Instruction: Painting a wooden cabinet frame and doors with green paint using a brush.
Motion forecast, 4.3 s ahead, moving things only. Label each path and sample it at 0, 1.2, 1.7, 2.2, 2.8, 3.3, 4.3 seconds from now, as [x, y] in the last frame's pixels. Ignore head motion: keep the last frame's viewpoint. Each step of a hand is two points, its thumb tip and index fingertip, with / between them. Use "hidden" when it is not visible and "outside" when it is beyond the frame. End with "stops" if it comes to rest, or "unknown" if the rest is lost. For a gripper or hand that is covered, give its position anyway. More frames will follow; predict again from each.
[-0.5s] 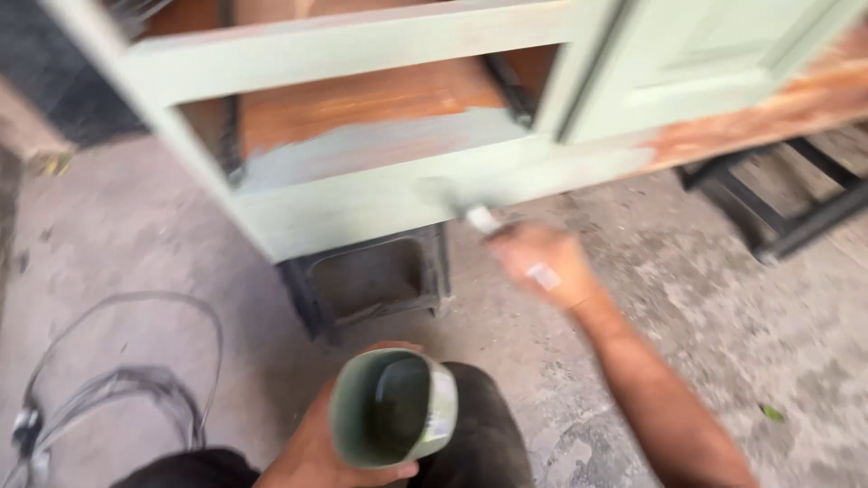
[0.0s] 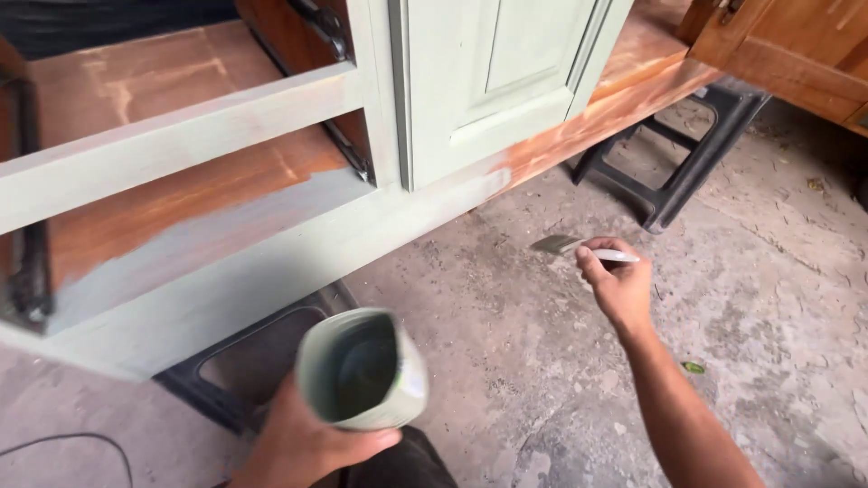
cut plastic bottle of green paint: [361, 370] hidden hidden hidden hidden hidden [859, 118]
paintbrush with white handle: [583, 249] hidden hidden hidden hidden hidden [866, 133]

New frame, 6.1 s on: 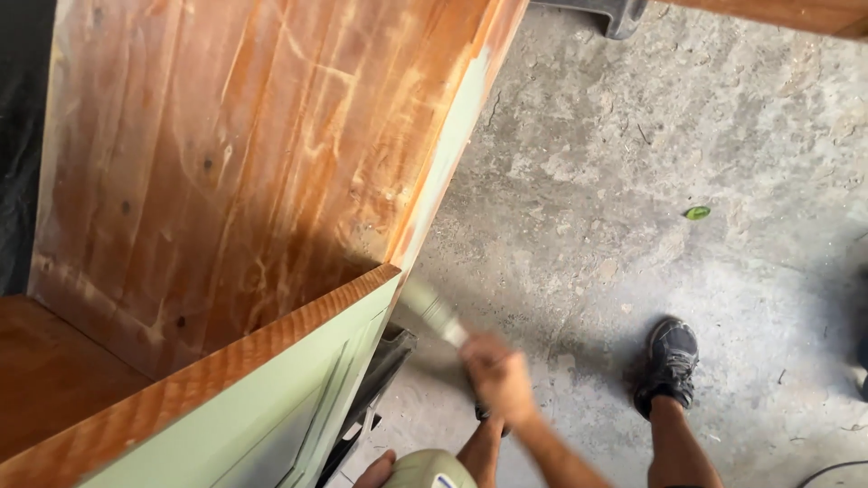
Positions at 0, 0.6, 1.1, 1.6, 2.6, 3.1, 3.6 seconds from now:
cut plastic bottle of green paint: [429, 473] outside outside outside outside outside outside
paintbrush with white handle: [446, 324] [461, 312] [438, 363] [430, 308] [418, 314] [426, 293] [419, 308]
left hand: outside/[372, 455] outside/[322, 451] outside outside outside/[254, 456] unknown
right hand: [477, 341]/[466, 345] [475, 336]/[471, 334] [459, 384]/[456, 370] [436, 334]/[436, 311] [425, 335]/[420, 315] [439, 321]/[436, 291] [437, 337]/[438, 302]

